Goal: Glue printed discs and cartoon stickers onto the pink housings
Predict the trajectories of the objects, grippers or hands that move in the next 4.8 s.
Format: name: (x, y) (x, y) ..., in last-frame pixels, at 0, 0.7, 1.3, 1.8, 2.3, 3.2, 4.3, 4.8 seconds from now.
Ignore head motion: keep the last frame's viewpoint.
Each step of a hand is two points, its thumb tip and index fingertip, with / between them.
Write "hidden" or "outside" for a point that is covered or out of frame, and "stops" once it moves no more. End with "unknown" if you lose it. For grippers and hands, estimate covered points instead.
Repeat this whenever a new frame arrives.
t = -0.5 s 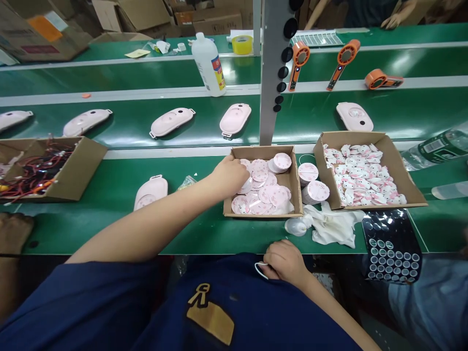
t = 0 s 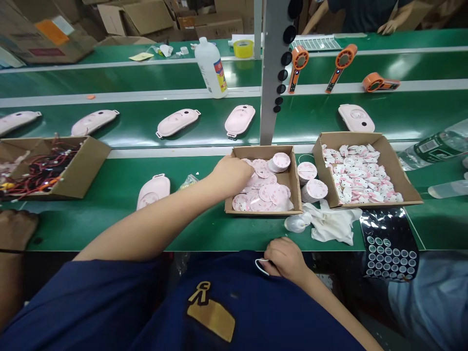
stack of pink printed discs: (279, 162) (279, 162) hidden hidden (269, 167) (262, 166) stops
left hand: (241, 175)/(241, 181) (263, 180)/(268, 178) (281, 161)/(287, 161) (279, 166)/(281, 166) (249, 184)/(269, 169) (239, 183)/(244, 182) (236, 220)/(235, 192) (209, 226)/(212, 202)
right hand: (263, 256)/(266, 261) (262, 257)/(266, 261) (261, 255)/(265, 260) (260, 258)/(265, 261) (262, 259)/(266, 262) (263, 256)/(266, 262) (251, 189)/(246, 182) (258, 181)/(239, 177)

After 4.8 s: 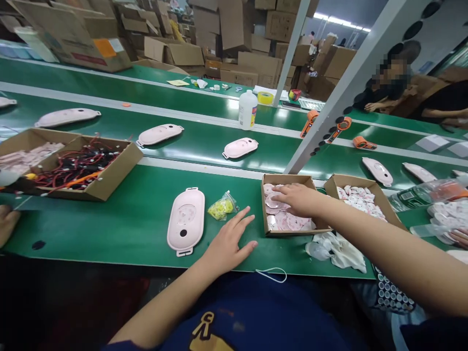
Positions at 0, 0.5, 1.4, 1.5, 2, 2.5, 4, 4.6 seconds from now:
pink oval housing: (186, 220) (186, 220) (212, 218) (242, 224) (274, 236) (256, 233) (292, 252) (298, 259)
small clear glue bottle: (318, 251) (318, 251) (318, 251) (318, 251) (318, 251) (318, 251) (347, 316) (357, 328)
left hand: (253, 241)/(255, 218) (240, 244)/(244, 225) (210, 231)/(197, 208) (235, 242)/(218, 211) (273, 261)/(255, 220) (260, 250)/(244, 225) (278, 287)/(283, 239) (283, 295)/(289, 248)

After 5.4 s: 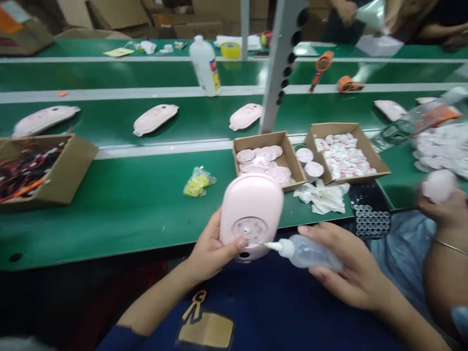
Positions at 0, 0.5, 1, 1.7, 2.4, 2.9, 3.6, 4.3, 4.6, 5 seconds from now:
pink oval housing: (252, 215) (211, 201) (242, 207) (249, 212) (248, 208) (248, 208) (257, 208) (264, 211) stops
small clear glue bottle: (307, 253) (295, 202) stops
white cartoon cat sticker: hidden hidden hidden (248, 213) (250, 213) (252, 217) (263, 221) hidden hidden hidden
left hand: (242, 238)/(234, 205) (216, 207)/(203, 187) (244, 210)/(226, 186) (244, 230)/(238, 189) (243, 234)/(230, 189) (246, 238)/(231, 191) (251, 245)/(239, 198) (254, 248)/(249, 206) (254, 247)/(252, 206) (254, 247)/(252, 207)
right hand: (312, 259)/(300, 227) (283, 214)/(291, 194) unknown

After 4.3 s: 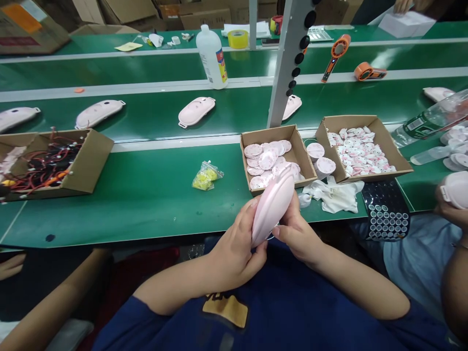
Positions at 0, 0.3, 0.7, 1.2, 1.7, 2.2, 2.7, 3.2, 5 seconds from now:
pink oval housing: (272, 207) (273, 207) (274, 207) (276, 207) (276, 208) (276, 208) (277, 208) (256, 205) hidden
left hand: (261, 243)/(257, 202) (261, 242)/(260, 202) (261, 243)/(260, 203) (261, 243)/(261, 204) (261, 245)/(262, 204) (262, 244)/(263, 204) (262, 245)/(263, 204) (252, 240)/(242, 194) unknown

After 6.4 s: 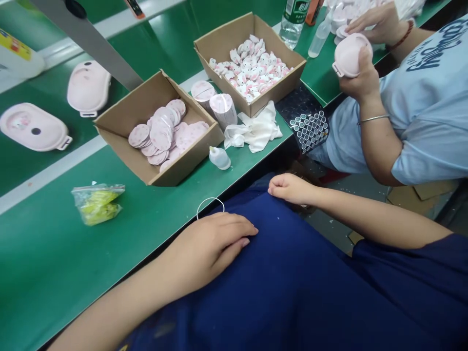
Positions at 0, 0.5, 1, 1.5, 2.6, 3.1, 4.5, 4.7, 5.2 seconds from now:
left hand: (244, 239)/(259, 234) (269, 223)/(266, 219) (276, 229)/(268, 233) (272, 208)/(265, 216) (269, 199)/(262, 209) (268, 198)/(262, 208) (271, 214)/(271, 212) (271, 213)/(270, 210) (268, 209)/(268, 211)
right hand: (266, 194)/(275, 198) (270, 193)/(275, 196) (275, 195)/(281, 196) (278, 209)/(274, 213) (274, 213)/(269, 217) (275, 212)/(278, 214) (278, 209)/(280, 216) (278, 207)/(277, 215) (279, 208)/(279, 209)

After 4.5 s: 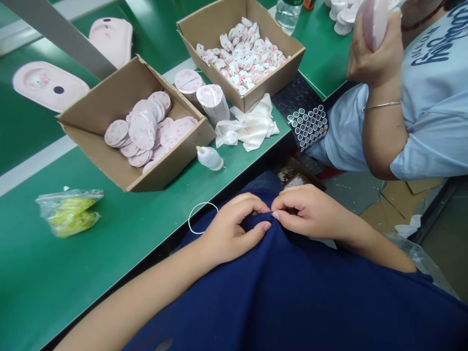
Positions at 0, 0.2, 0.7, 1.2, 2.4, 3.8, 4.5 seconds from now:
left hand: (269, 221)/(269, 218) (269, 219)/(268, 217) (266, 215)/(265, 217) (266, 219)/(265, 220) (258, 212)/(262, 215) (257, 210)/(259, 217) (250, 216)/(252, 220)
right hand: (276, 215)/(278, 222) (276, 213)/(276, 221) (277, 214)/(277, 215) (277, 212)/(278, 221) (287, 191)/(285, 195) (269, 207)/(272, 216) (266, 214)/(265, 220)

